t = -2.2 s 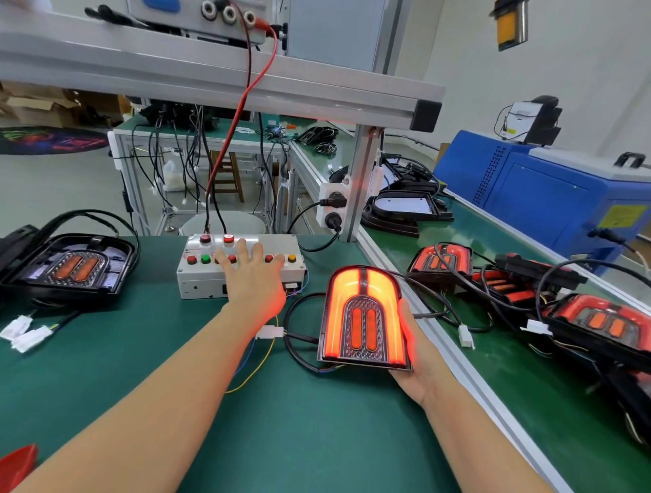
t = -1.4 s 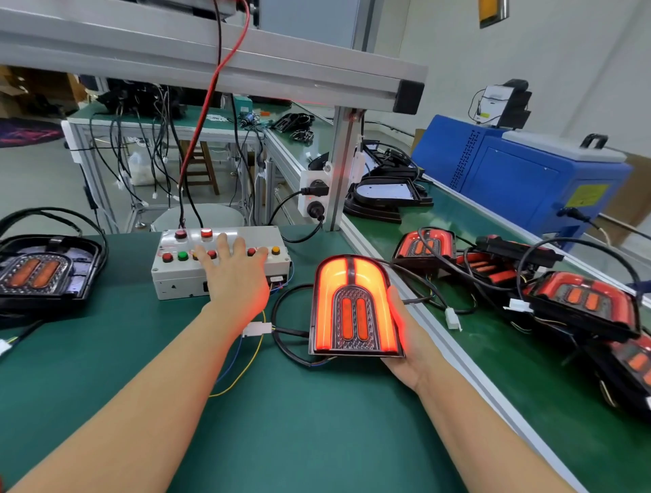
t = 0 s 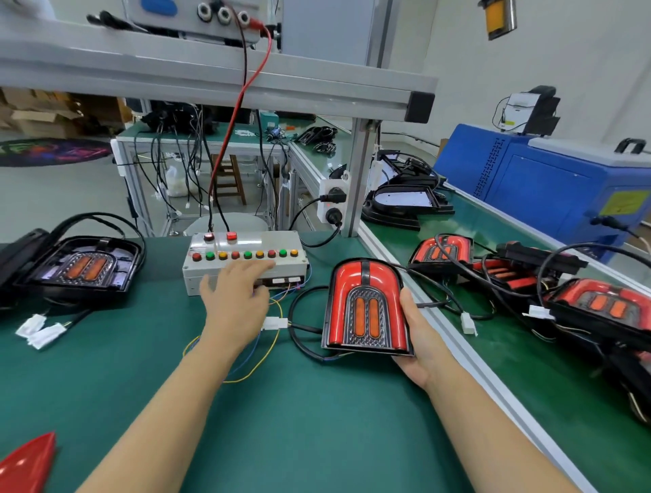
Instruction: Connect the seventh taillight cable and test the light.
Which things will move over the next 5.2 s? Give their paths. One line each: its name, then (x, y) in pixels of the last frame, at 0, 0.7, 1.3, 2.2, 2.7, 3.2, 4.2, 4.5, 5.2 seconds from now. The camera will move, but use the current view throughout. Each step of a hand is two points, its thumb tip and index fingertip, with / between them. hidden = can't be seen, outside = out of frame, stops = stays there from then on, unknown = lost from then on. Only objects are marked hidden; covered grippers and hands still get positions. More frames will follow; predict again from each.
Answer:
assembled red taillight with cable: (367, 309) (367, 321) stops
colored test wires with white connector: (262, 338) (255, 331) (262, 328) (263, 333) (255, 333) (227, 328) stops
left hand: (256, 284)/(272, 256) (262, 331)/(260, 329) (265, 323)/(272, 306) (264, 342)/(271, 336) (240, 345)/(253, 337) (234, 341)/(257, 313) (321, 346)/(296, 311) (307, 348)/(294, 312) (317, 357)/(296, 303)
right hand: (400, 288)/(369, 299) (390, 298)/(370, 309) (294, 325)/(295, 303) (279, 324)/(285, 321) (277, 330)/(288, 326) (280, 347)/(290, 338) (393, 327)/(412, 304) (386, 330)/(405, 307) (394, 327)/(409, 306)

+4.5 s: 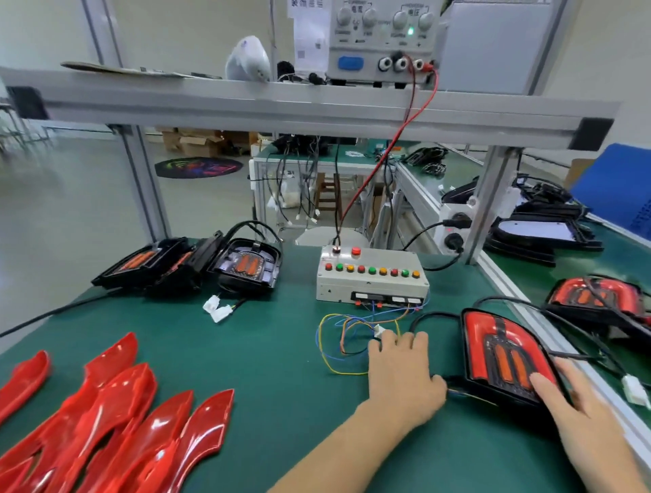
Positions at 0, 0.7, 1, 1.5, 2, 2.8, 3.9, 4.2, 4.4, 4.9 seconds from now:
assembled red taillight with cable: (507, 358) (509, 359) (511, 360) (512, 362) (484, 339) (582, 369) outside outside outside outside
left hand: (433, 372)/(418, 333) (441, 384)/(418, 324) (443, 390)/(447, 356) (483, 338)/(467, 332) (465, 327)/(463, 334) (549, 347)/(541, 349) outside outside outside outside
right hand: (529, 375)/(550, 354) (538, 373)/(555, 353) (542, 371)/(553, 353) (528, 376)/(549, 346) (564, 363)/(559, 346) (601, 381)/(602, 351) outside outside outside outside

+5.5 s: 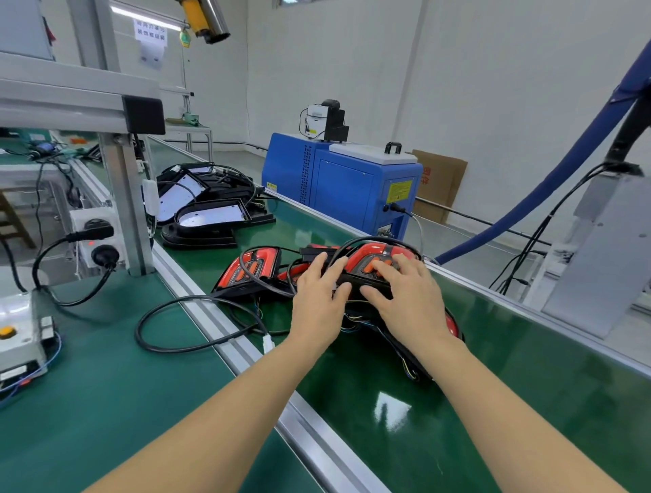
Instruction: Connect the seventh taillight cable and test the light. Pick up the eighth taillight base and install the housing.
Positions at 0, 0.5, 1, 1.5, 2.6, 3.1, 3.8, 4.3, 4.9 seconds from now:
assembled red taillight with cable: (374, 265) (376, 263) (378, 262) (376, 264) (345, 274) hidden hidden hidden hidden
left hand: (345, 279)/(343, 252) (355, 290)/(354, 252) (348, 296)/(351, 255) (270, 334)/(279, 283) outside outside outside unknown
right hand: (364, 281)/(374, 256) (365, 280)/(376, 256) (365, 283)/(375, 259) (362, 280)/(376, 259) (6, 479)/(24, 402) outside outside outside outside

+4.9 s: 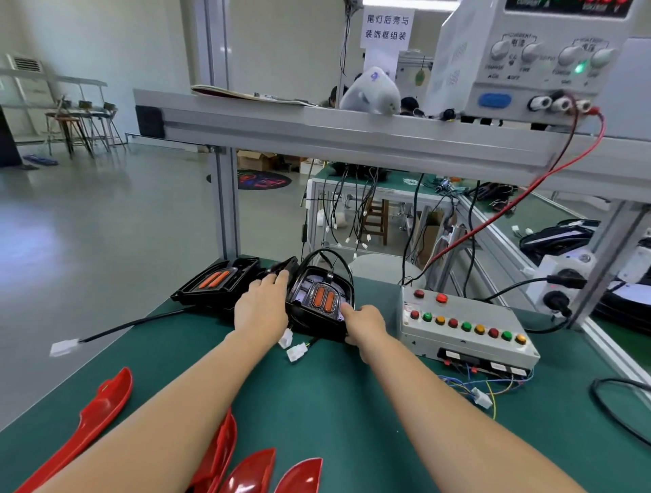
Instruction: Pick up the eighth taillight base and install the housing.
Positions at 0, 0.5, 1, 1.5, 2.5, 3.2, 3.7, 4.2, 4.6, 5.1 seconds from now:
black taillight base with cable: (322, 299) (323, 299) (364, 299) (408, 320) (514, 434) (555, 451) (572, 462) (557, 450) (544, 451) (534, 447)
colored test wires with white connector: (474, 393) (474, 393) (474, 393) (474, 393) (474, 393) (474, 393) (488, 438) (440, 391) (465, 429) (465, 429)
left hand: (274, 302)/(281, 264) (274, 298)/(284, 268) (280, 303)/(291, 270) (315, 310)/(324, 294) (419, 421)/(447, 376) (410, 381)/(432, 367) (447, 428)/(491, 444) (403, 373)/(424, 380) (511, 415)/(514, 393) (450, 405)/(462, 392)
right hand: (341, 302)/(348, 315) (333, 307)/(343, 314) (387, 309)/(375, 311) (436, 338)/(418, 338) outside/(518, 473) outside outside outside outside/(580, 475) (578, 429)/(569, 435)

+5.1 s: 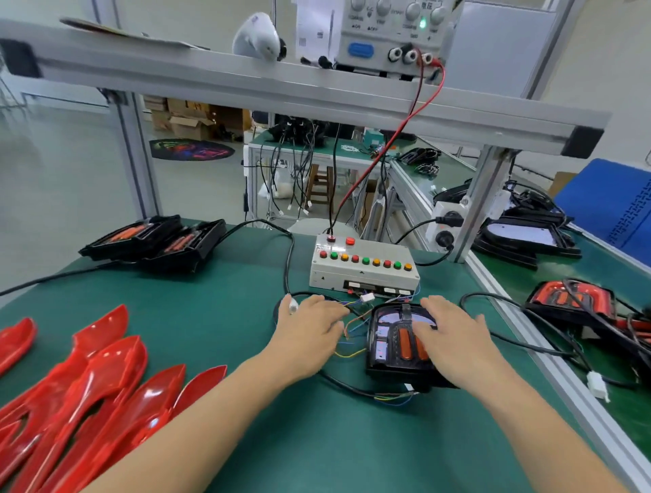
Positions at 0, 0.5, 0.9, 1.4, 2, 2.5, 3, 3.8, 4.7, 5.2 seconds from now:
black taillight base with cable: (409, 345) (425, 343) (425, 343) (425, 343) (425, 343) (425, 343) (425, 343) (407, 348) (399, 357) (407, 353)
curved red housing piece: (197, 390) (197, 390) (180, 435) (219, 407) (295, 334) (317, 309) (364, 284) (452, 306) (442, 302) (439, 306)
left hand: (336, 314)/(350, 307) (223, 303)/(244, 293) (219, 312)/(242, 295) (235, 300)/(254, 287) (301, 289)/(321, 306) (319, 276)/(331, 278) (353, 269)/(363, 273) (381, 321)/(385, 316) (374, 284)/(380, 286) (400, 273)/(400, 274)
right hand: (422, 316)/(419, 323) (235, 371)/(227, 343) (215, 364)/(223, 370) (251, 338)/(246, 342) (323, 276)/(308, 279) (347, 279)/(336, 256) (367, 313)/(373, 267) (459, 329)/(464, 300) (449, 338)/(448, 308) (449, 342)/(441, 308)

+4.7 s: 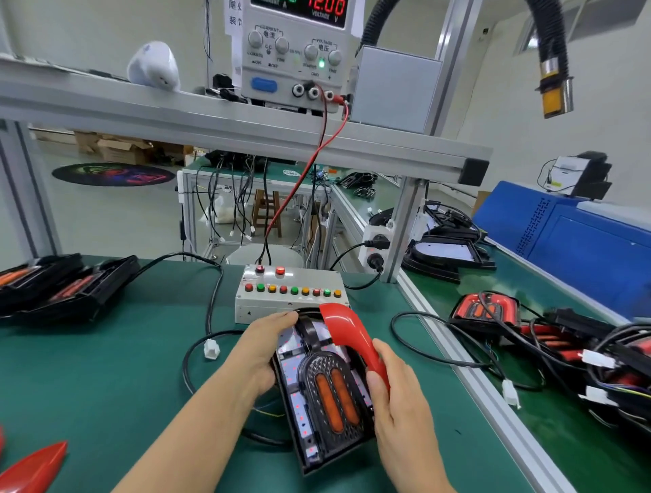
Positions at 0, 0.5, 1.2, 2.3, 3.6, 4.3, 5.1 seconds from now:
black taillight base with cable: (331, 391) (336, 388) (334, 390) (337, 393) (361, 377) (354, 365) (339, 381)
curved red housing piece: (356, 335) (355, 340) (357, 349) (355, 354) (377, 353) (365, 346) (349, 362)
left hand: (299, 317)/(306, 319) (319, 306)/(322, 305) (320, 318)/(321, 318) (328, 317)/(329, 322) (340, 377)/(326, 334) (273, 371)/(287, 347) (28, 360)/(42, 317)
right hand: (369, 371)/(366, 339) (368, 376)/(361, 339) (354, 384)/(369, 342) (362, 394)/(350, 378) (382, 369)/(372, 383) (360, 359)/(356, 345) (129, 414)/(122, 381)

